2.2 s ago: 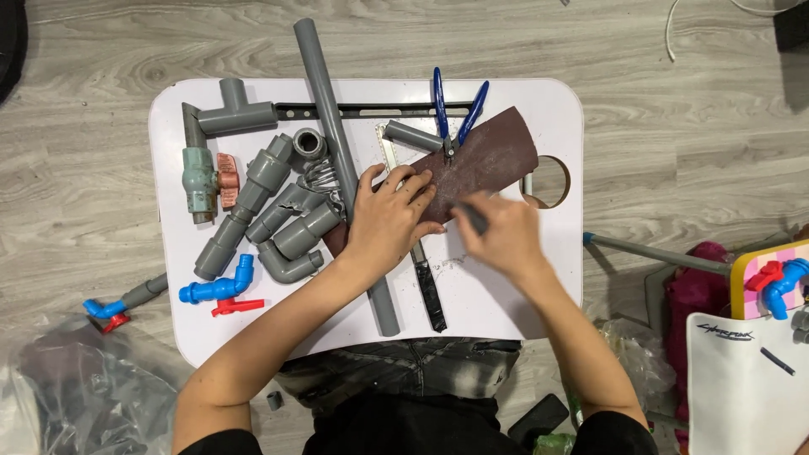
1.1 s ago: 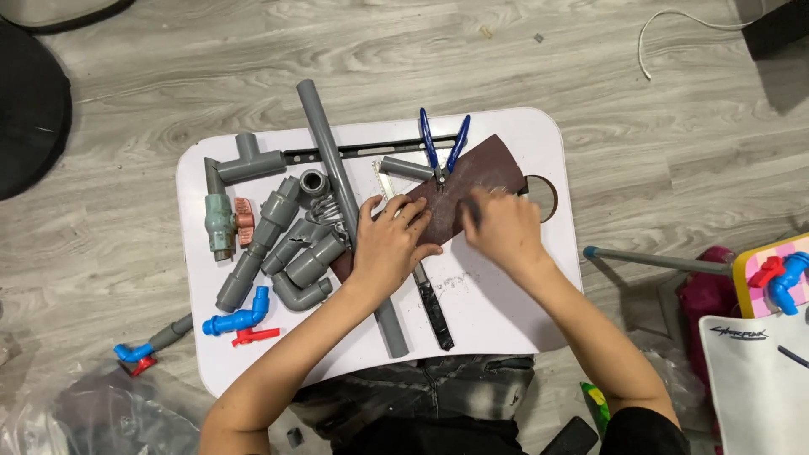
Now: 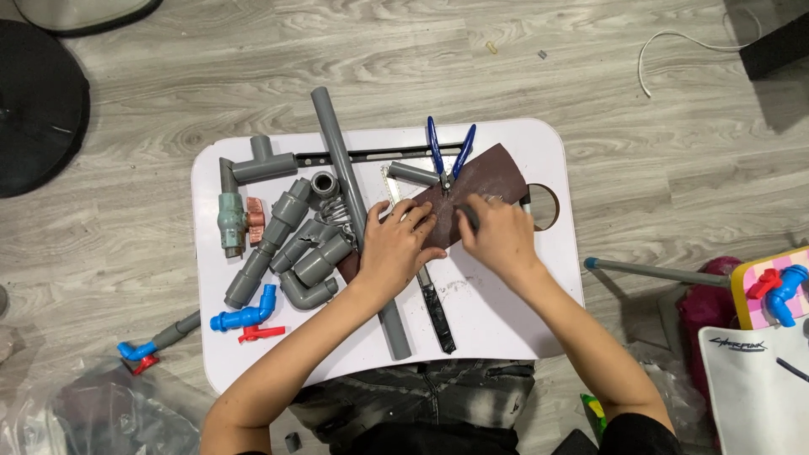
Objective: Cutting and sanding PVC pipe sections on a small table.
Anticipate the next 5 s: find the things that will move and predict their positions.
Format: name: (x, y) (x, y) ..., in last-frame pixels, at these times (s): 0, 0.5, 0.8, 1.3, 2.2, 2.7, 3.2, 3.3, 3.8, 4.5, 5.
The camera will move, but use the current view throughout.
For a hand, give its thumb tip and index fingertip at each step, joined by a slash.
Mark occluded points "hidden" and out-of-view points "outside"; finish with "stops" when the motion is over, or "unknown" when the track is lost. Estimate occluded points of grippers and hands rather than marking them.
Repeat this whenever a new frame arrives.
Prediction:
short gray PVC pipe with angled end: (471, 219) (465, 225) (490, 221) (483, 221) (477, 222) (475, 220) (467, 224) stops
left hand: (444, 255)/(433, 223) (443, 254)/(434, 222) (444, 248)/(437, 219) (478, 198)/(486, 178) (480, 386)/(539, 432) (432, 203)/(453, 190) (453, 231)/(469, 208) (454, 231)/(462, 214) (447, 216)/(442, 201) (449, 219)/(450, 212) (436, 216)/(442, 219)
right hand: (453, 228)/(459, 217) (452, 230)/(457, 219) (470, 219)/(470, 210) (467, 214)/(467, 205) (461, 216)/(459, 205) (465, 223)/(474, 208) (460, 226)/(467, 214) (458, 226)/(465, 214) (457, 223)/(466, 216) (469, 215)/(470, 215) (461, 222)/(464, 220)

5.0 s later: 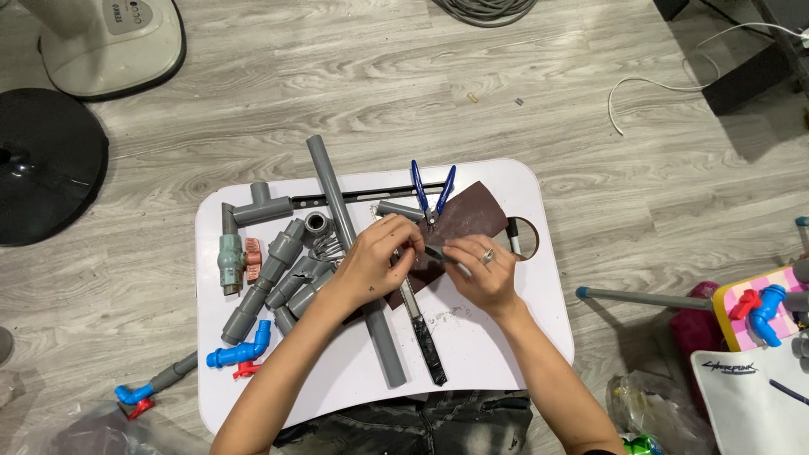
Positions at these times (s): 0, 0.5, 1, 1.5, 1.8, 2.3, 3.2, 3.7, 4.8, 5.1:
short gray PVC pipe with angled end: (445, 257) (453, 256) (453, 262) (457, 253) (449, 252) (454, 255) (450, 270) stops
left hand: (416, 246)/(420, 249) (411, 242)/(419, 246) (412, 277)/(413, 254) (410, 277)/(411, 252) (410, 278)/(411, 252) (411, 277)/(411, 252) (408, 275)/(411, 253) (406, 275)/(410, 253) (405, 265)/(410, 249) (405, 268)/(411, 249)
right hand: (438, 251)/(440, 249) (450, 258)/(453, 253) (441, 261)/(446, 250) (442, 249)/(440, 239) (434, 252)/(434, 239) (437, 257)/(437, 249) (435, 265)/(432, 256) (432, 272)/(432, 264) (435, 271)/(434, 264) (441, 272)/(437, 266)

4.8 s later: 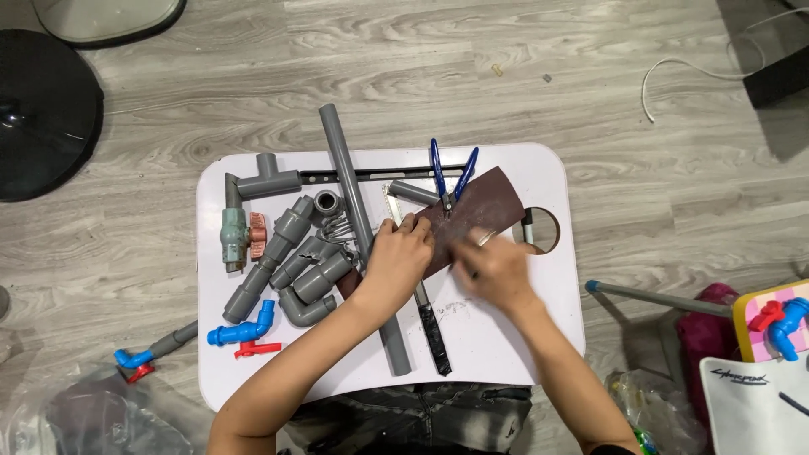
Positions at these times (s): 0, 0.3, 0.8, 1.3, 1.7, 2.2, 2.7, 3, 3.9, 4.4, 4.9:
short gray PVC pipe with angled end: (466, 263) (469, 266) (478, 259) (480, 251) (467, 268) (496, 234) (475, 242) (477, 260) (483, 244) (473, 252) (473, 251)
left hand: (418, 253)/(426, 236) (419, 256)/(426, 237) (421, 263)/(426, 237) (421, 264)/(425, 236) (422, 264)/(427, 236) (439, 237)/(449, 224) (447, 227)/(461, 219) (461, 254)/(466, 252) (449, 238)/(460, 221) (461, 245)/(459, 241) (463, 239)/(460, 232)
right hand: (450, 262)/(450, 254) (456, 263)/(452, 256) (460, 259)/(456, 252) (463, 254)/(459, 246) (453, 265)/(454, 261) (498, 230)/(488, 216) (484, 236)/(472, 226) (467, 254)/(470, 242) (495, 242)/(494, 229) (484, 248)/(473, 240) (482, 253)/(476, 240)

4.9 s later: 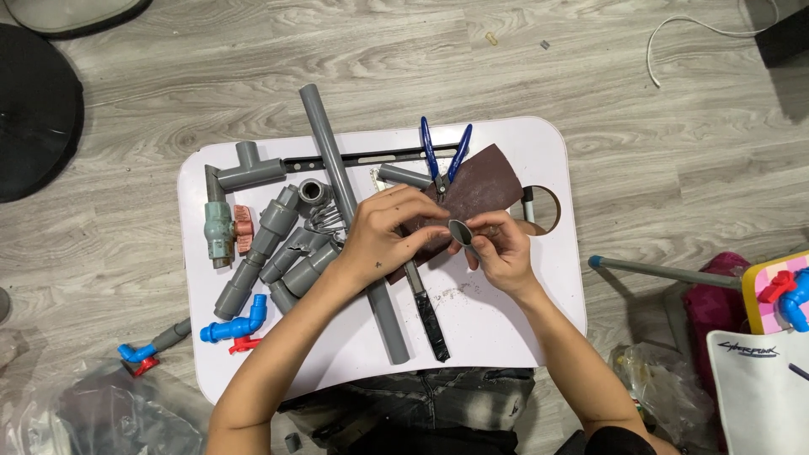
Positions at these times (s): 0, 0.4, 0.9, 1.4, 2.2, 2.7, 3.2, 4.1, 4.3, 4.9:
left hand: (452, 225)/(447, 218) (451, 229)/(451, 223) (451, 229)/(451, 223) (451, 239)/(447, 233) (446, 238)/(448, 235) (441, 232)/(441, 235) (441, 228)/(440, 233) (440, 229)/(432, 236) (439, 231)/(436, 233) (437, 232)/(427, 237)
right hand: (475, 237)/(469, 224) (472, 240)/(468, 227) (472, 241)/(466, 227) (471, 246)/(465, 233) (485, 239)/(467, 231) (478, 233)/(460, 228) (480, 233)/(462, 228) (470, 240)/(456, 232) stops

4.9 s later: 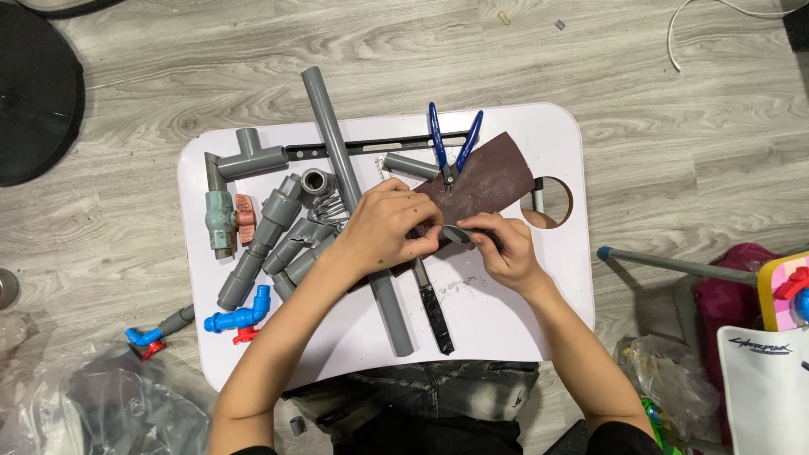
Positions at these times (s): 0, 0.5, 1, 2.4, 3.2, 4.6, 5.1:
short gray PVC pipe with angled end: (461, 236) (463, 237) (452, 245) (477, 237) (487, 222) (513, 211) (458, 247)
left hand: (443, 224)/(433, 228) (440, 226)/(435, 227) (432, 237)/(427, 240) (454, 232)/(455, 235) (428, 228)/(430, 218) (431, 235)/(425, 223) (428, 238)/(425, 222)
right hand: (472, 230)/(458, 223) (475, 231)/(460, 225) (462, 245)/(450, 235) (465, 243)/(460, 224) (470, 224)/(470, 206) (498, 213)/(487, 199) (467, 247)/(453, 235)

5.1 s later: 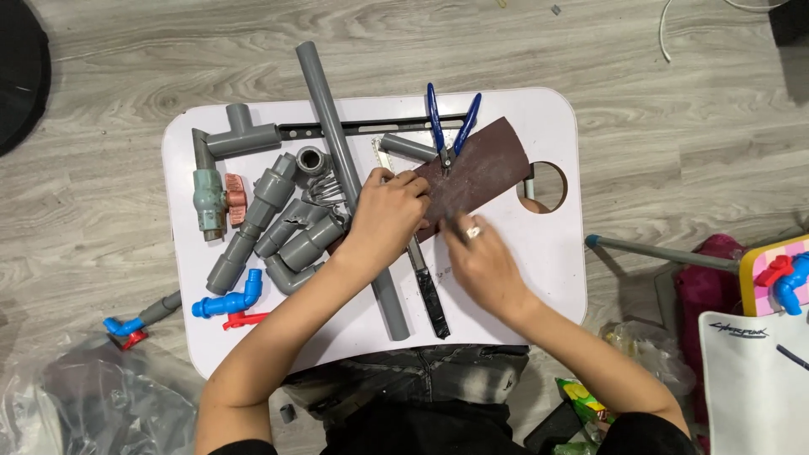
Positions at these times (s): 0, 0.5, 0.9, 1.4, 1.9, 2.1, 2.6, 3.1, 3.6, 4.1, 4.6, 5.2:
short gray PVC pipe with angled end: (456, 233) (496, 171) (471, 189) (488, 177) (502, 163) (479, 201) (473, 193) (504, 164) (484, 200) (520, 165) (507, 210) (516, 196)
right hand: (465, 232)/(451, 220) (482, 183)/(482, 168) (471, 192)/(469, 184) (477, 180)/(475, 174) (488, 177)/(487, 174) (480, 194)/(477, 190) (467, 195)/(467, 194) (498, 167)/(496, 164) (484, 202)/(476, 198) (508, 177)/(499, 170) (493, 211)/(482, 208) (499, 207)/(486, 205)

